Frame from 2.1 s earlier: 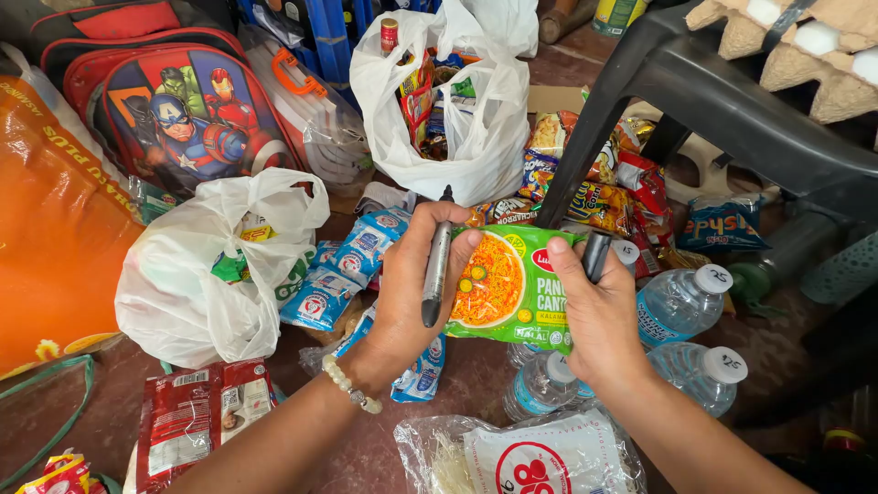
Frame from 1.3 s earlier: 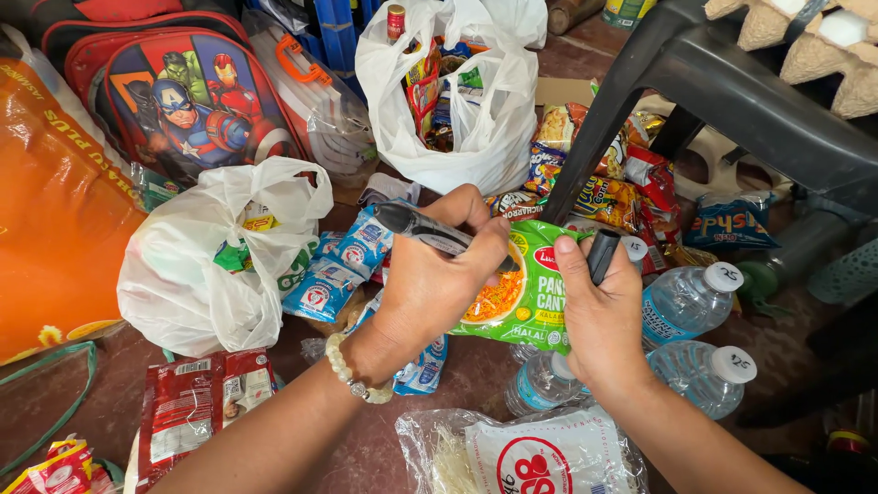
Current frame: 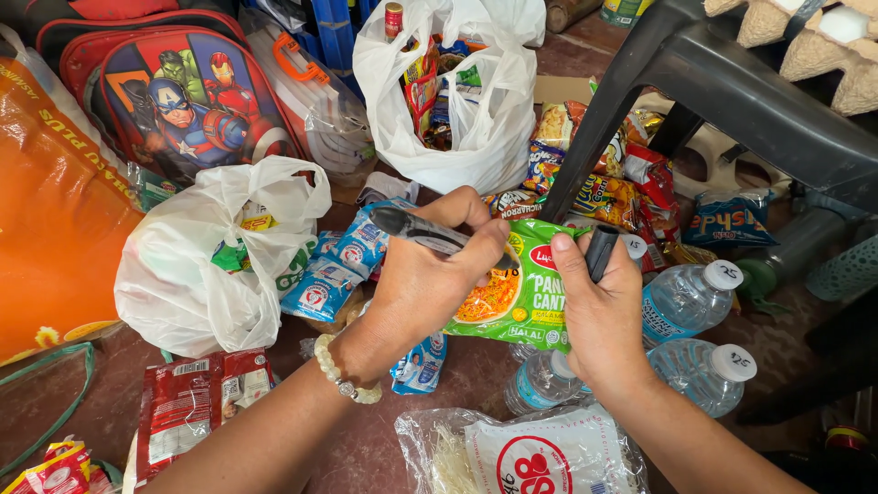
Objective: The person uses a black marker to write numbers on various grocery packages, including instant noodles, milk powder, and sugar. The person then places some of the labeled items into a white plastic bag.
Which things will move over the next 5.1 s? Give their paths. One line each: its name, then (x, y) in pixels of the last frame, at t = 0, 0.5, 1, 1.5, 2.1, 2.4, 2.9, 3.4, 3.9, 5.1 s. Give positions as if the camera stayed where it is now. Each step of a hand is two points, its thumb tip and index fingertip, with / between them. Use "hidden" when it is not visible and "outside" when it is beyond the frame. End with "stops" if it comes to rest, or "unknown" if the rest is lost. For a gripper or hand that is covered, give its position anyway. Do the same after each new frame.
black and grey marker: (436, 237) (402, 221) (435, 254) (441, 251) (444, 253) (413, 232) (414, 291) (434, 296) (369, 228) (393, 240)
black marker cap: (601, 252) (598, 254) (600, 255) (599, 256) (600, 256) (599, 259) (477, 406) (476, 445) (573, 290) hidden
green instant noodle packet: (516, 283) (506, 282) (519, 285) (521, 286) (523, 287) (506, 287) (427, 337) (466, 341) hidden hidden
clear bag of bihon noodles with white and red label: (527, 458) (527, 458) (527, 458) (527, 458) (527, 458) (527, 458) (527, 458) (506, 475) (479, 350) (488, 307)
left hand: (504, 231)/(485, 253) (460, 189)/(454, 180) (513, 250)/(479, 268) (513, 256)/(476, 275) (515, 257)/(483, 271) (474, 217)/(463, 198) (433, 309)/(428, 277) (465, 302)/(453, 281) (420, 195)/(404, 178) (455, 220)/(398, 194)
right hand: (564, 240)/(575, 265) (563, 241)/(575, 268) (564, 240)/(572, 263) (564, 245)/(571, 265) (565, 245)/(574, 266) (563, 247)/(572, 268) (460, 429)/(481, 419) (485, 465)/(481, 442) (535, 318)/(558, 309) (601, 247)/(561, 249)

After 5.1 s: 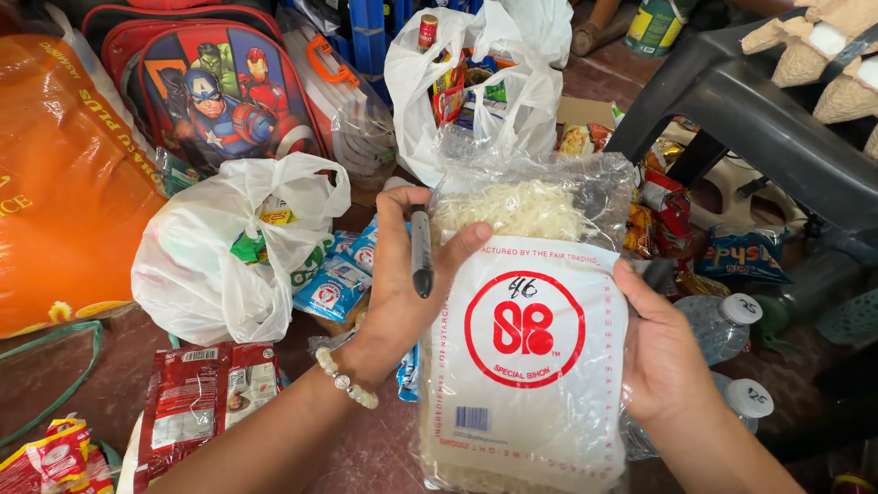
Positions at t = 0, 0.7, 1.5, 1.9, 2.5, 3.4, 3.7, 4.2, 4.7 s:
black and grey marker: (421, 250) (412, 236) (450, 241) (460, 252) (453, 255) (444, 257) (404, 227) (394, 253) (412, 336)
clear bag of bihon noodles with white and red label: (525, 322) (505, 325) (543, 291) (543, 292) (541, 293) (541, 292) (499, 352) (510, 476) (507, 479)
strip of blue Bear Brand milk powder sachets: (407, 370) (407, 370) (407, 370) (407, 370) (407, 370) (407, 370) (407, 370) (407, 370) (412, 342)
left hand: (484, 234)/(428, 205) (486, 208)/(493, 197) (519, 268)/(488, 281) (523, 284)/(484, 289) (521, 280)/(488, 288) (530, 288)/(489, 299) (491, 232)/(460, 251) (436, 251)/(418, 280) (418, 325)/(414, 300)
right hand: (622, 271)/(580, 270) (562, 313)/(535, 304) (588, 299)/(563, 275) (592, 299)/(563, 274) (591, 300)/(564, 273) (589, 299)/(563, 274) (531, 350)/(513, 327) (498, 472)/(510, 437) (468, 461)/(489, 444)

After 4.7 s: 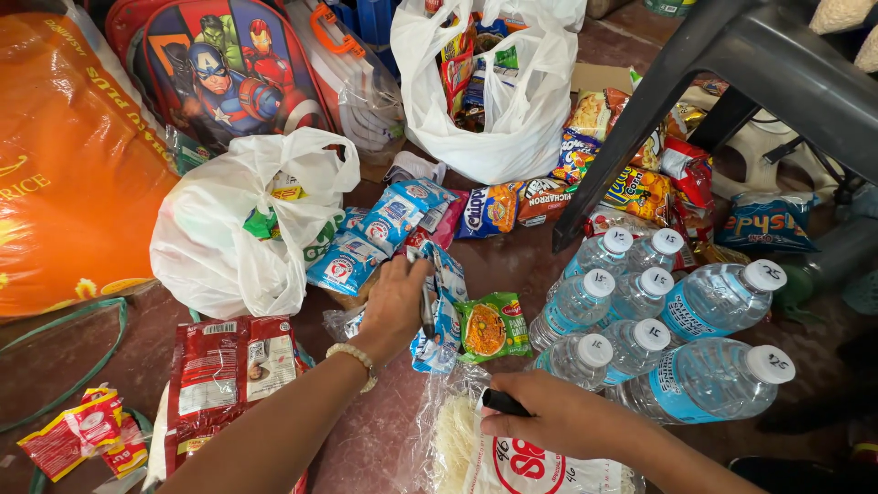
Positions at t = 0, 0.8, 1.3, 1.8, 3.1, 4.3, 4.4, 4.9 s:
black and grey marker: (427, 307) (450, 325) (391, 168) (409, 255) hidden (415, 350) (409, 357) (394, 358)
black marker cap: (505, 403) (504, 385) (533, 332) hidden (547, 314) hidden hidden (660, 245)
strip of blue Bear Brand milk powder sachets: (428, 313) (413, 302) (393, 284) (500, 397) (448, 327) (486, 337) (480, 337) (514, 322)
left hand: (433, 296)/(428, 272) (445, 322)/(449, 310) (437, 177)/(426, 154) (566, 292)/(542, 246) (418, 259)/(429, 287) (476, 326)/(467, 301) (469, 332)/(470, 309) (449, 377)/(433, 368)
right hand: (484, 429)/(505, 413) (478, 405)/(491, 399) (507, 339)/(491, 355) (543, 279)/(511, 298) (507, 328)/(493, 324) (536, 304)/(522, 317) (546, 294)/(535, 293) (639, 227)/(633, 227)

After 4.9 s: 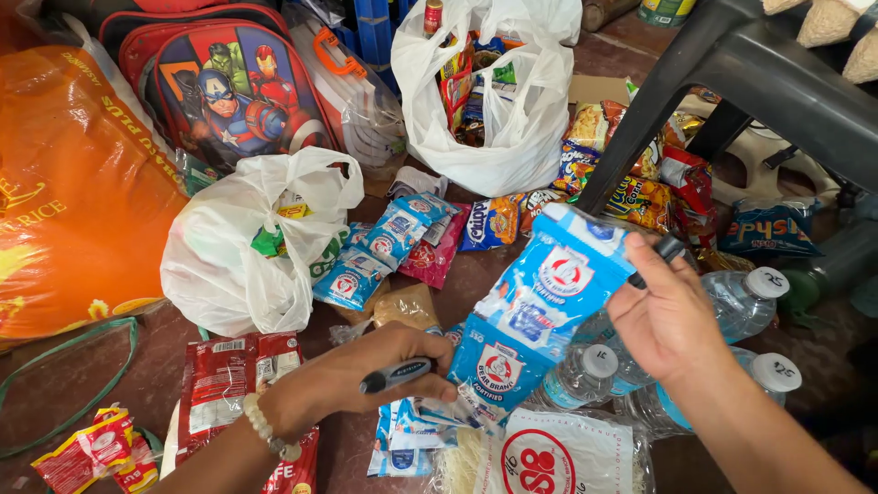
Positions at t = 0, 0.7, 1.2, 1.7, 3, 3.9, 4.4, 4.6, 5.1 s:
black and grey marker: (401, 373) (384, 302) (404, 323) (419, 275) (442, 269) (399, 299) (340, 233) (383, 278) (443, 272)
black marker cap: (658, 258) (572, 309) (572, 314) (573, 323) (577, 326) (619, 290) (569, 326) (581, 318) (585, 320)
strip of blue Bear Brand milk powder sachets: (514, 336) (465, 347) (478, 381) (465, 398) (459, 399) (494, 351) (476, 344) (481, 358) (481, 377)
left hand: (454, 392)/(439, 383) (485, 284)/(479, 277) (524, 243)/(497, 198) (546, 271)/(497, 292) (527, 279)/(482, 298) (506, 267)/(478, 246) (437, 189)/(430, 193) (505, 249)/(477, 251) (522, 285)/(481, 306)
right hand: (638, 241)/(632, 241) (559, 306)/(524, 275) (542, 303)/(523, 293) (542, 311)/(521, 299) (548, 313)/(522, 311) (592, 264)/(552, 261) (530, 316)/(500, 313) (550, 304)/(524, 299) (549, 300)/(526, 301)

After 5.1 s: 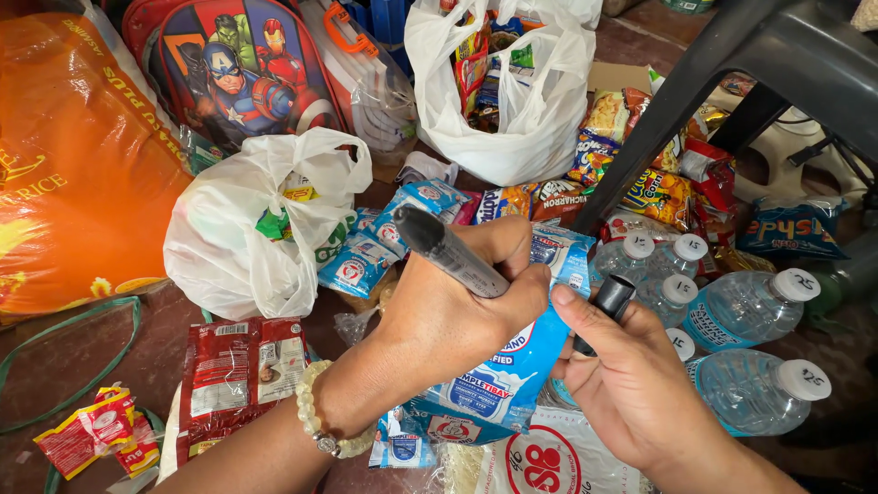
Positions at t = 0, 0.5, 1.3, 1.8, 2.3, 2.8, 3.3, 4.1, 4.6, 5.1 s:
black and grey marker: (460, 258) (468, 271) (416, 251) (381, 211) (398, 224) (437, 236) (446, 244) (430, 266) (405, 232) (420, 256)
black marker cap: (605, 312) (603, 312) (626, 268) (554, 323) (588, 296) (593, 297) (592, 297) (625, 274) (557, 332) (596, 300)
strip of blue Bear Brand milk powder sachets: (494, 368) (491, 371) (488, 316) (466, 302) (469, 331) (468, 347) (467, 348) (481, 311) (462, 315) (485, 337)
left hand: (543, 273)/(499, 295) (546, 290)/(504, 302) (511, 242)/(490, 210) (468, 192)/(444, 162) (454, 165)/(443, 159) (518, 244)/(478, 267) (524, 249)/(481, 270) (504, 252)/(467, 210) (471, 202)/(443, 170) (524, 262)/(475, 280)
right hand: (567, 290)/(543, 291) (572, 299)/(541, 296) (611, 233)/(567, 234) (520, 318)/(491, 300) (561, 292)/(549, 284) (553, 293)/(540, 277) (554, 294)/(542, 273) (601, 255)/(569, 244) (524, 344)/(487, 322) (578, 295)/(549, 284)

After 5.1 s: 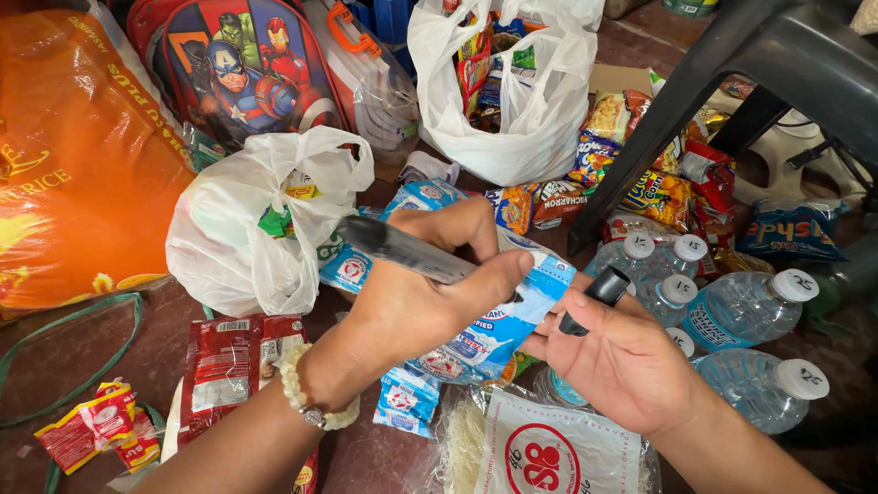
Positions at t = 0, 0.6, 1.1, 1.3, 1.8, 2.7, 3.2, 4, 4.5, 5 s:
black and grey marker: (418, 255) (426, 251) (384, 235) (420, 266) (418, 232) (421, 241) (430, 256) (425, 290) (414, 257) (456, 315)
black marker cap: (595, 301) (591, 303) (596, 299) (608, 289) (550, 354) (577, 319) (574, 319) (603, 288) (574, 334) (618, 278)
strip of blue Bear Brand milk powder sachets: (483, 336) (478, 341) (476, 330) (484, 313) (479, 305) (477, 348) (475, 348) (506, 301) (485, 315) (533, 282)
left hand: (523, 262)/(473, 280) (518, 265)/(474, 280) (495, 225)/(472, 244) (502, 229)/(479, 196) (471, 200)/(445, 166) (520, 256)/(472, 276) (526, 270)/(479, 288) (501, 240)/(493, 234) (482, 205)/(471, 212) (522, 319)/(459, 259)
right hand: (577, 295)/(548, 284) (574, 297)/(529, 281) (579, 292)/(528, 274) (596, 272)/(539, 260) (525, 372)/(480, 327) (553, 322)/(508, 304) (551, 322)/(511, 306) (598, 266)/(540, 263) (565, 328)/(503, 307) (594, 268)/(557, 242)

